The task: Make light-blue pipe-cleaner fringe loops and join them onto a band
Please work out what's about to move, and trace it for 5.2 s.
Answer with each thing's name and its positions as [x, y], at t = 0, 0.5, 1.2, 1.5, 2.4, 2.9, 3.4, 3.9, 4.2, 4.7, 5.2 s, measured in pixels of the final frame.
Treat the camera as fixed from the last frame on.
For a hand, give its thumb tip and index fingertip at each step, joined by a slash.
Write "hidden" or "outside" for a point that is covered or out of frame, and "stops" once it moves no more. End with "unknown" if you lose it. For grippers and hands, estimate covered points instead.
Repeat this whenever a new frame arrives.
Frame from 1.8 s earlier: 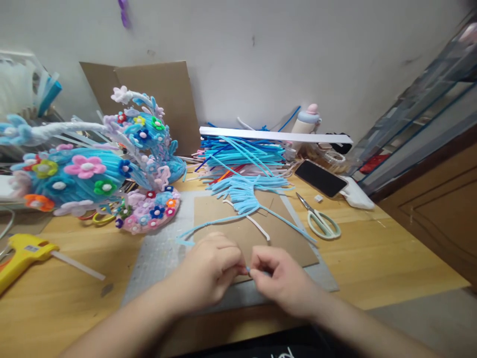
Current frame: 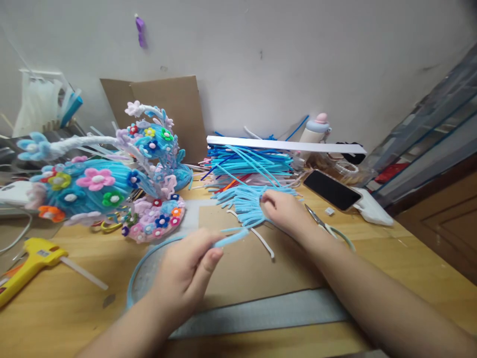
light-blue pipe-cleaner band with fringe: [222, 232] [200, 234] [209, 226] [213, 228] [194, 226] [196, 225] stops
light-blue pipe cleaner: hidden [268, 183] [301, 168] [270, 212] [262, 262] [299, 258] [306, 272] [304, 274] [305, 274] [303, 275] [305, 278]
turquoise pipe cleaner: hidden hidden [284, 158] [276, 232] [259, 229] stops
left hand: [217, 251]/[226, 242] [230, 256]/[238, 256] [215, 241]/[219, 243] [213, 236]/[217, 242] [222, 234]/[227, 240] [231, 241]/[233, 246] [235, 249]/[234, 257] [238, 251]/[237, 252] [237, 251]/[238, 251] [238, 253]/[239, 254] [238, 255]/[236, 258]
right hand: [269, 207]/[263, 207] [294, 190]/[290, 187] [329, 191]/[318, 192] [293, 222]/[284, 218] [284, 273]/[279, 272] [247, 243]/[235, 243] [243, 248]/[237, 244] [240, 253]/[240, 255] [243, 249]/[242, 251] [241, 252]/[242, 256] [242, 249]/[242, 255]

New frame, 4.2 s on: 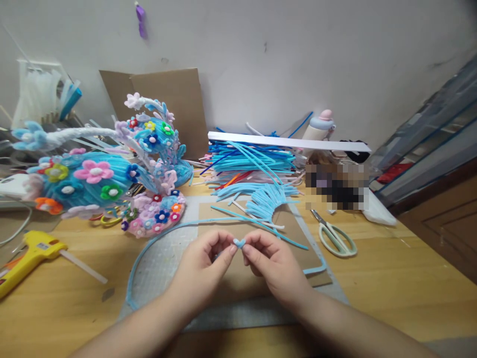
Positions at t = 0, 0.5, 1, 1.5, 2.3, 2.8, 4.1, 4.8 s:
light-blue pipe cleaner: [307, 271] [305, 273] [306, 276] [310, 280] [330, 281] [333, 279] [330, 281] [290, 321]
left hand: [238, 247]/[238, 247] [238, 249]/[239, 250] [238, 251]/[237, 254] [236, 251]/[236, 256] [234, 259]/[253, 248] [233, 256]/[233, 261] [227, 274]/[233, 282] [236, 270]/[236, 276]
right hand: [244, 245]/[242, 247] [241, 248]/[243, 252] [243, 245]/[242, 252] [242, 246]/[242, 256] [243, 257]/[246, 260] [238, 259]/[245, 262] [246, 280]/[251, 288] [248, 270]/[249, 276]

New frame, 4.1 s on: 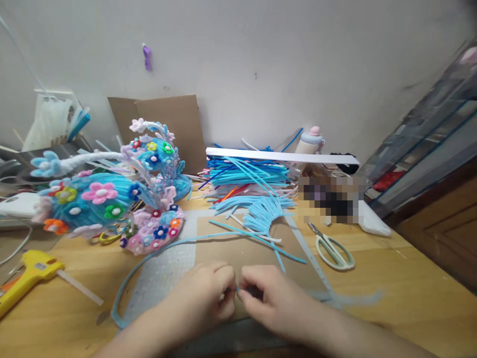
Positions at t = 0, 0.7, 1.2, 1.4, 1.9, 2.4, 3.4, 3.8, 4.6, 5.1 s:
light-blue pipe cleaner: [324, 296] [287, 340] [315, 287] [307, 282] [312, 288] [262, 297] [280, 331] [274, 323] [263, 307] [267, 310]
left hand: [225, 292]/[230, 299] [234, 286]/[233, 293] [233, 308]/[234, 311] [232, 297]/[234, 302] [231, 285]/[230, 297] [233, 282]/[235, 288] [235, 300]/[236, 307] [231, 303]/[230, 311] [243, 299]/[241, 299] [245, 300]/[240, 301]
right hand: [243, 297]/[248, 306] [245, 286]/[246, 292] [247, 319]/[250, 327] [248, 296]/[254, 306] [245, 299]/[255, 308] [244, 280]/[245, 290] [248, 301]/[250, 309] [245, 317]/[255, 327] [253, 296]/[261, 309] [252, 297]/[262, 314]

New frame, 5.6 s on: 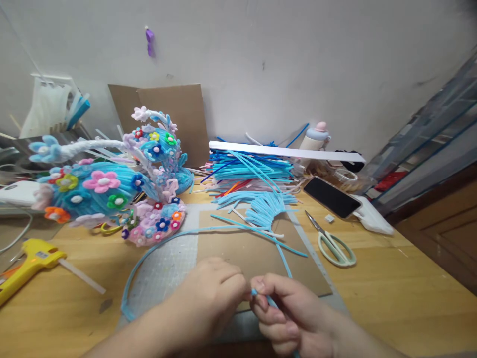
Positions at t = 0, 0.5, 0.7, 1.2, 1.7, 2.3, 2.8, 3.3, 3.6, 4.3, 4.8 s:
light-blue pipe-cleaner band with fringe: [197, 232] [197, 232] [197, 232] [202, 232] [194, 233] [192, 238] [189, 238] [189, 238] [191, 238] [187, 247] [184, 246]
light-blue pipe cleaner: [274, 305] [254, 296] [317, 274] [250, 245] [215, 228] [204, 252] [202, 254] [204, 247] [227, 238] [199, 269] [212, 253]
light-blue pipe cleaner: hidden hidden hidden hidden hidden hidden [250, 194] [260, 170] [300, 181] [294, 255] [312, 251]
left hand: [244, 297]/[243, 303] [239, 300]/[245, 307] [248, 303]/[242, 312] [196, 233]/[192, 241] [264, 311]/[275, 301] [264, 326]/[273, 316] [279, 328]/[268, 319] [267, 315]/[273, 305] [272, 318]/[275, 317] outside [286, 304]/[293, 299]
right hand: [258, 292]/[269, 307] [256, 306]/[267, 321] [266, 313]/[272, 328] [273, 256]/[262, 251] [229, 262]/[219, 254] [283, 203]/[277, 201] [236, 201]/[233, 206] [261, 153]/[259, 151] [288, 145]/[288, 137] [234, 269]/[210, 270] [230, 233]/[222, 226]

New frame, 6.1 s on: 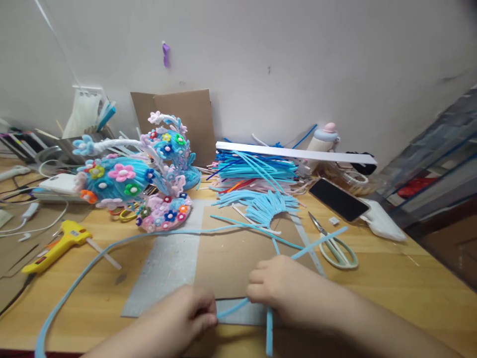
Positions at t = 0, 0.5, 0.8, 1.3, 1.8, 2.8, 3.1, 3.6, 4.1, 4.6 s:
light-blue pipe-cleaner band with fringe: [186, 232] [195, 223] stops
light-blue pipe cleaner: [230, 311] [214, 300] [215, 296] [216, 291] [215, 289] [210, 291] [210, 292] [209, 292] stops
light-blue pipe cleaner: [298, 256] [290, 249] [290, 246] [293, 245] [292, 251] [267, 258] [266, 258] [266, 264] [258, 258] [258, 254]
left hand: [218, 316]/[215, 325] [257, 254]/[253, 268] [256, 255]/[254, 272] [254, 241]/[253, 247] [250, 240]/[245, 242] [251, 242]/[243, 235] [249, 241]/[242, 234] [250, 241]/[242, 241] [252, 242]/[243, 241] [249, 243]/[245, 243]
right hand: [264, 299]/[264, 304] [260, 255]/[252, 258] [260, 257]/[255, 263] [254, 236]/[251, 240] [252, 235]/[251, 245] [248, 236]/[252, 245] [248, 237]/[250, 244] [245, 239]/[248, 247] [247, 237]/[246, 249] [248, 235]/[249, 247]

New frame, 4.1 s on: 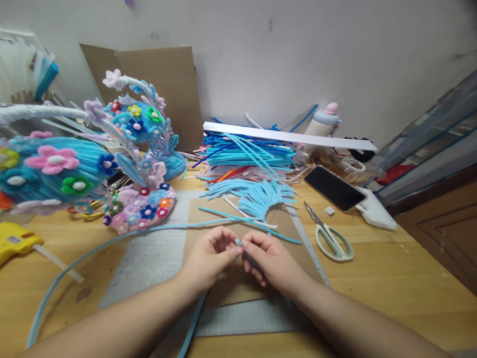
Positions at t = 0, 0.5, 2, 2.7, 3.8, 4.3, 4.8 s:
light-blue pipe cleaner: [195, 320] [194, 321] [202, 326] [228, 315] [183, 339] [192, 337] [185, 348]
light-blue pipe cleaner: [256, 265] [256, 260] [249, 260] [250, 262] [280, 280] [295, 308] [299, 336]
left hand: [248, 247]/[237, 244] [245, 247]/[239, 246] [245, 266]/[251, 252] [244, 252]/[240, 256] [243, 263]/[246, 265] [242, 265]/[247, 264] [242, 272]/[243, 273]
right hand: [241, 240]/[240, 253] [243, 237]/[244, 252] [244, 259]/[250, 270] [243, 260]/[251, 265] [250, 263]/[254, 272] [251, 263]/[254, 269] [251, 267]/[252, 279]

